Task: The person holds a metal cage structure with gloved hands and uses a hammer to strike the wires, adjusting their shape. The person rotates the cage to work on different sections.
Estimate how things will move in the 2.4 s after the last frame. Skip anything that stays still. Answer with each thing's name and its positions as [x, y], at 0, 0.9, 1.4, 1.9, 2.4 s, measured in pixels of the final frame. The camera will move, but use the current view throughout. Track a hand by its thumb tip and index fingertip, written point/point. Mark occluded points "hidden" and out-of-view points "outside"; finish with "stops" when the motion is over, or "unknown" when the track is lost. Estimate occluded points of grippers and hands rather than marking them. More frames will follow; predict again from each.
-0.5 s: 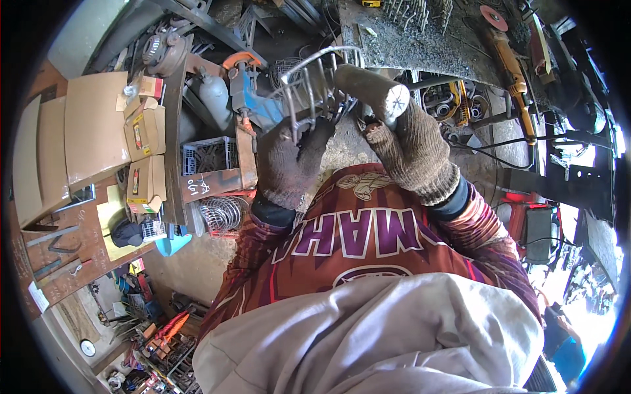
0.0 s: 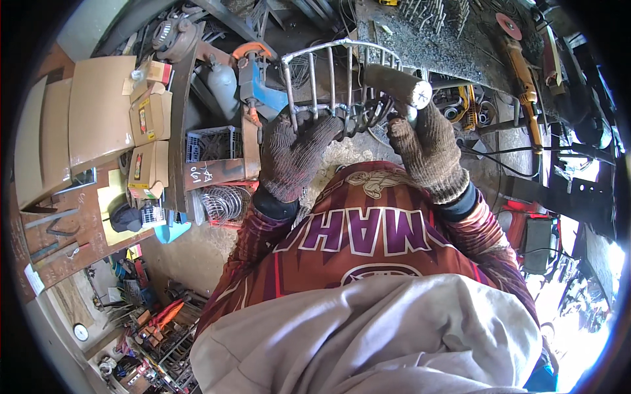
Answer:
metal wire cage: [340, 87] [332, 86] [332, 84] [352, 93] [356, 97]
steel-headed hammer: [400, 93] [415, 81] [439, 73] [437, 79] [425, 98]
left hand: [332, 121]/[328, 117] [317, 117]/[318, 112] [297, 101]/[308, 100] [271, 59]/[294, 53] [275, 75]/[295, 71]
right hand: [391, 124]/[394, 92] [403, 113]/[406, 76] [431, 80]/[431, 57] [429, 80]/[428, 65] [423, 82]/[413, 76]

